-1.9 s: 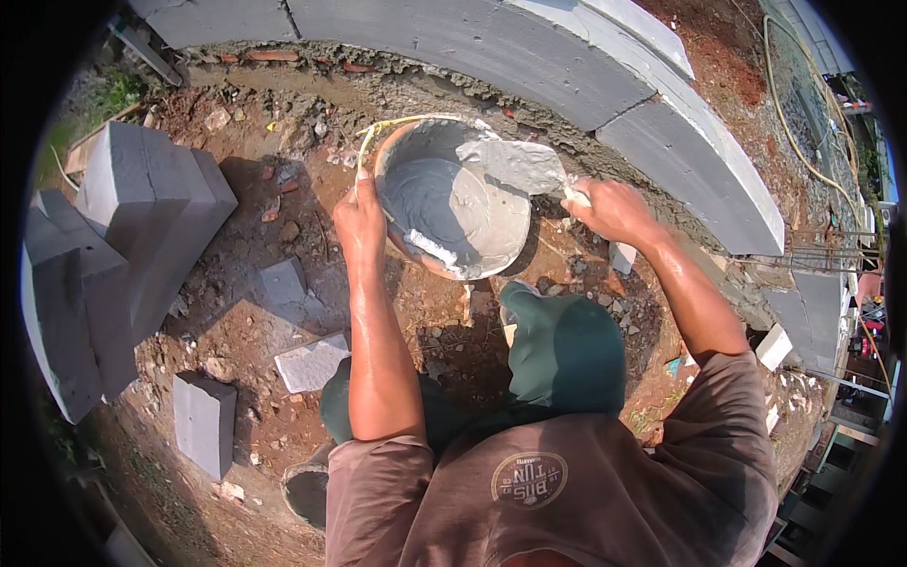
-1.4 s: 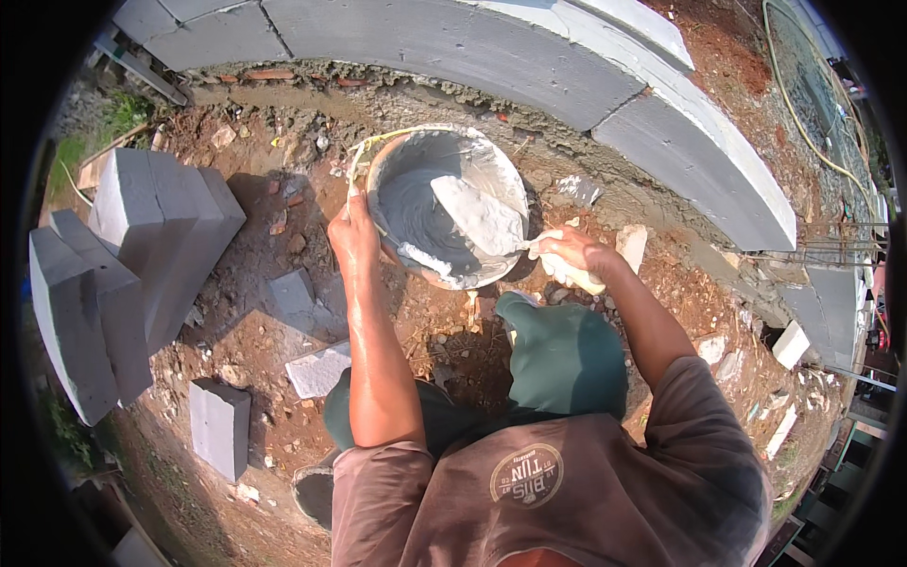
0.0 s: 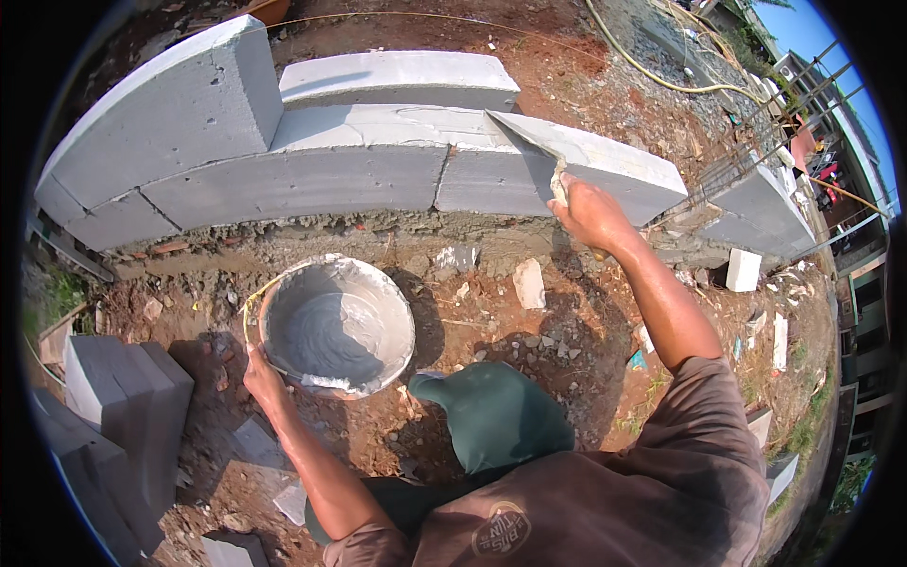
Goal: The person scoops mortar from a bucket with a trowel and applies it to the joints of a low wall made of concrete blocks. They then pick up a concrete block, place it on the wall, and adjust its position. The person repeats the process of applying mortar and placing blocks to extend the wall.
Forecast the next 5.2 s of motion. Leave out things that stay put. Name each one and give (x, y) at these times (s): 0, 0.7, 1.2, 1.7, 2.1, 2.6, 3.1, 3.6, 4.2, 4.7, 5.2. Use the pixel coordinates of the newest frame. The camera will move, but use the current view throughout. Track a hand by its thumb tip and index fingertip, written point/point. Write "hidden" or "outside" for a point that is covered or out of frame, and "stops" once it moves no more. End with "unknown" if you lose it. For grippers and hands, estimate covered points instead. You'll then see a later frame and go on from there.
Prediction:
mortar trowel with wooden handle: (536, 147) (510, 183) (387, 302) (385, 330) (538, 174) (589, 195) (624, 166) (628, 173) (495, 160) (405, 297) (379, 333)
left hand: (247, 345)/(261, 343) (250, 345)/(265, 344) (257, 339)/(275, 342) (259, 342)/(275, 344) (249, 349)/(265, 347) (246, 350)/(261, 348) (249, 348)/(265, 345) (247, 351)/(263, 349) (250, 349)/(265, 346) (258, 344)/(276, 348) (251, 355)/(274, 360)
right hand: (559, 204)/(570, 188) (522, 245)/(535, 221) (433, 310)/(439, 297) (428, 337)/(431, 342) (582, 223)/(571, 223) (591, 249)/(602, 235) (636, 208)/(642, 187) (628, 219)/(643, 205) (504, 216)/(516, 196) (451, 306)/(455, 289) (416, 332)/(431, 334)

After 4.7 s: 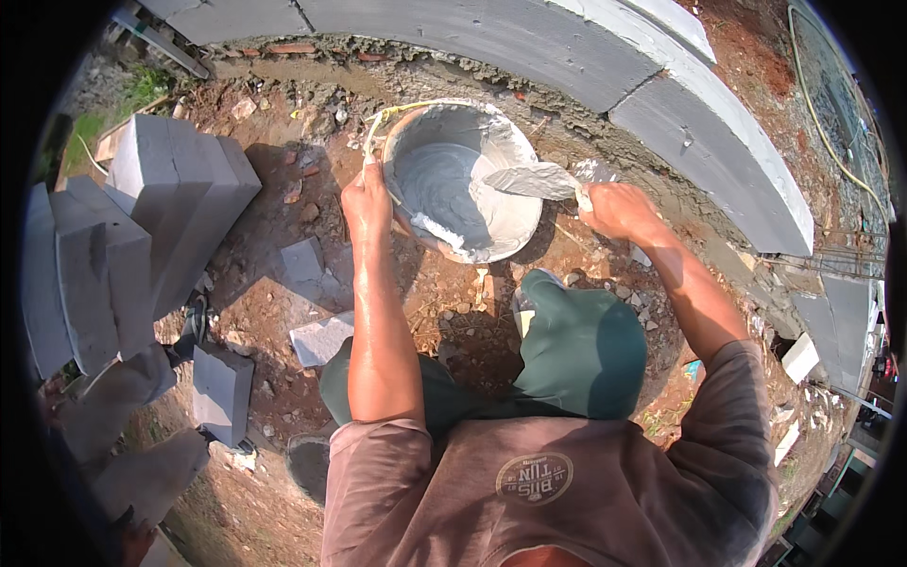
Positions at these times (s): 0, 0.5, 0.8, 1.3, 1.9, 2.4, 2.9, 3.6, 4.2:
mortar trowel with wooden handle: (544, 183) (501, 204) (453, 206) outside outside outside outside outside (436, 161)
mortar bucket with yellow handle: (461, 181) (453, 183) (402, 204) (411, 200) stops
left hand: (369, 158)/(384, 171) (353, 168)/(374, 183) (301, 219)/(321, 218) (309, 295)/(267, 282) (318, 301)/(270, 292) (317, 297)/(273, 287) (316, 309)/(274, 297) (321, 297)/(282, 285) (311, 317)/(273, 303)
right hand: (587, 214)/(596, 201) (542, 221)/(551, 231) (514, 231)/(516, 242) (468, 5)/(490, 4) outside outside outside outside (492, 189)/(496, 179)

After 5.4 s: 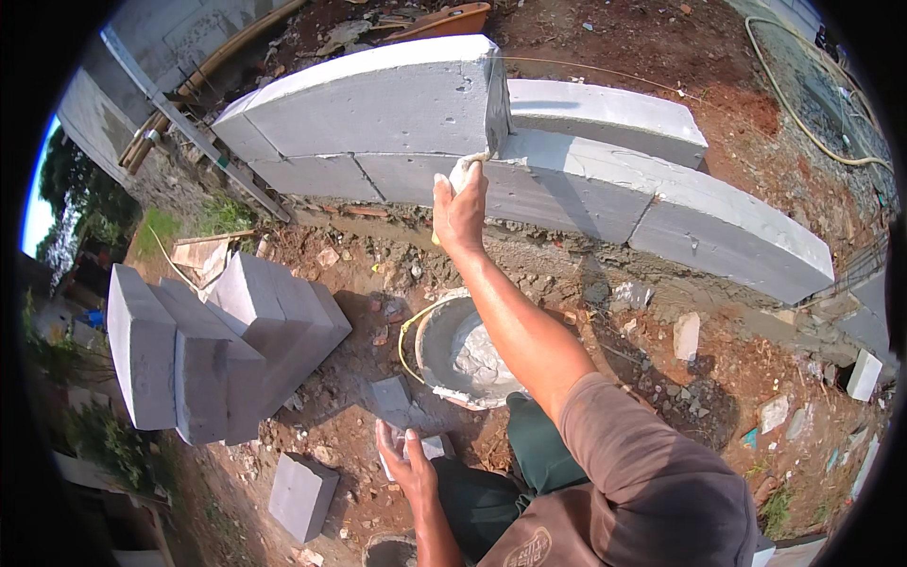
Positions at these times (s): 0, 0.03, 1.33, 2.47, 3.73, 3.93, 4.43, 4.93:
mortar trowel with wooden handle: (492, 125) (482, 132) (495, 349) (533, 194) (543, 359) stops
left hand: (404, 438)/(378, 426) (405, 437)/(379, 425) (403, 438)/(383, 426) (419, 427)/(394, 415) outside outside (164, 482)/(181, 491) (135, 380)/(161, 400)
right hand: (442, 190)/(466, 176) (428, 185)/(458, 167) (533, 358)/(545, 351) (534, 254)/(553, 221) (779, 382)/(785, 383) (777, 388)/(776, 388) (377, 253)/(419, 258) (128, 323)/(169, 307)

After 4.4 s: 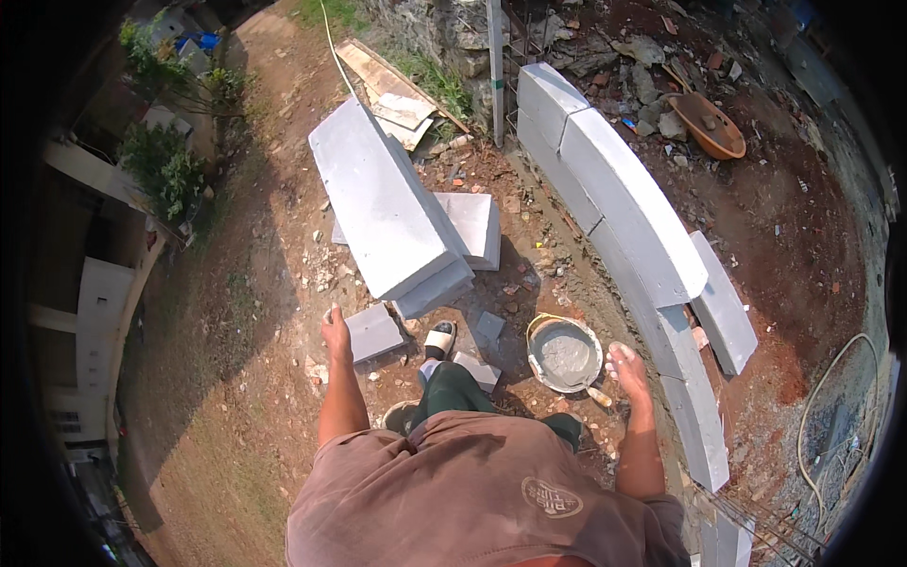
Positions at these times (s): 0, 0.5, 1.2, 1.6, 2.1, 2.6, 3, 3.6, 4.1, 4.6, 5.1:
large light gray concrete block: (383, 198) (378, 201) (394, 233) (494, 307) (670, 454) (771, 429) (787, 378) (733, 368) (717, 367) stops
left hand: (336, 305)/(335, 311) (348, 209)/(352, 229) (345, 251)/(369, 261) (421, 300)/(455, 307) (611, 446)/(608, 447) (727, 444)/(723, 451) (767, 400)/(751, 408) (719, 380)/(707, 398) (728, 368)/(703, 381) (708, 343)/(669, 339) (719, 329)/(714, 313)
right hand: (610, 347)/(612, 345) (388, 180)/(424, 183) (388, 244)/(434, 228) (486, 368)/(549, 337) (634, 542)/(690, 526) (763, 494)/(792, 464) (798, 424)/(824, 380) (752, 403)/(772, 363) (729, 396)/(749, 364) (724, 403)/(744, 366) (724, 412)/(747, 375)

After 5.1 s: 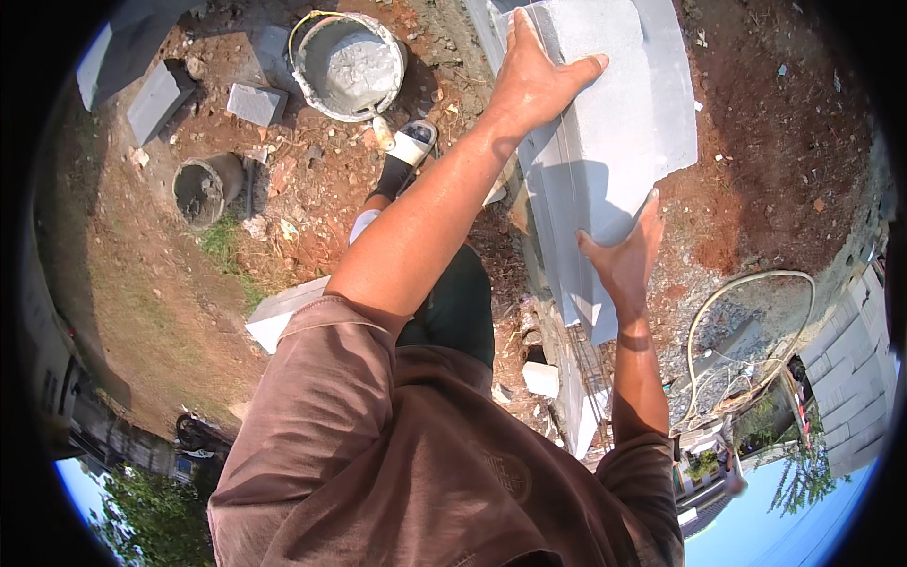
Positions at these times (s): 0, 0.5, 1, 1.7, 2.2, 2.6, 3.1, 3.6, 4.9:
large light gray concrete block: (592, 149) (592, 140) (594, 118) (584, 146) (580, 159) (582, 154) (576, 155) (573, 153) (585, 143)
left hand: (608, 56)/(605, 22) (588, 64)/(528, 18) (593, 33)/outside (580, 13)/outside (565, 1)/outside (560, 2)/outside outside outside (238, 221)/(240, 228)
right hand: (587, 238)/(658, 198) (587, 233)/(655, 189) (589, 222)/(660, 174) (646, 297)/(666, 299) (601, 309)/(609, 301) (600, 308)/(609, 303) (600, 308)/(608, 301) (598, 298)/(610, 295) (510, 322)/(527, 319)

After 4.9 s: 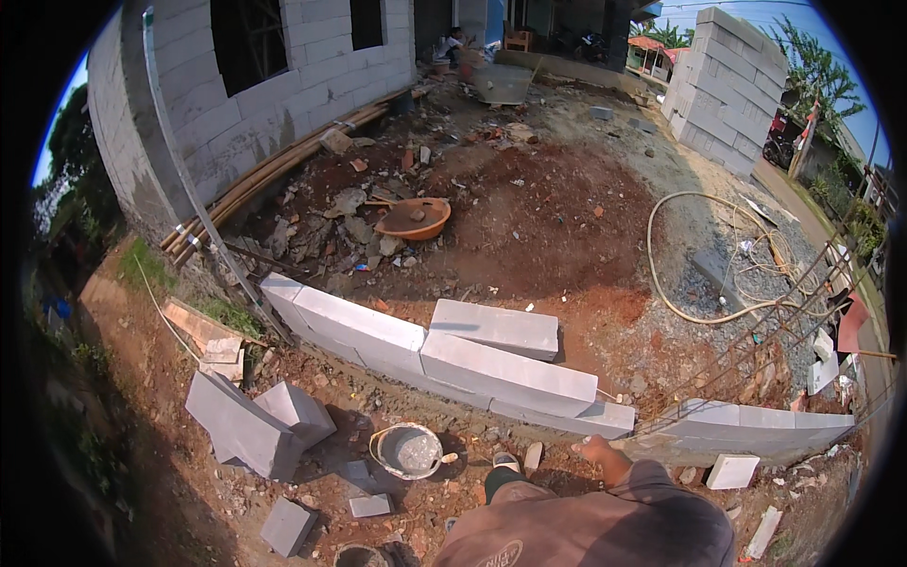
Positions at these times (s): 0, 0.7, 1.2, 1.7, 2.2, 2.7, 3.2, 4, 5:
mortar trowel with wooden handle: (442, 459) (442, 459) (442, 459) (442, 459) (442, 465) (473, 480) (530, 462) (559, 421) (448, 393)
left hand: (406, 517)/(410, 528) (381, 540)/(382, 547) (388, 543)/(387, 550) (431, 546)/(411, 540) (419, 560)/(402, 551) (422, 561)/(406, 553) (420, 552)/(402, 543) (418, 540)/(403, 543) (388, 558)/(379, 564)
right hand: (571, 447)/(588, 443) (520, 404)/(530, 397) (567, 445)/(577, 448) (458, 469)/(465, 456) (468, 487)/(473, 475) (498, 502)/(506, 492) (545, 490)/(557, 488) (576, 434)/(592, 431) (460, 401)/(479, 401)

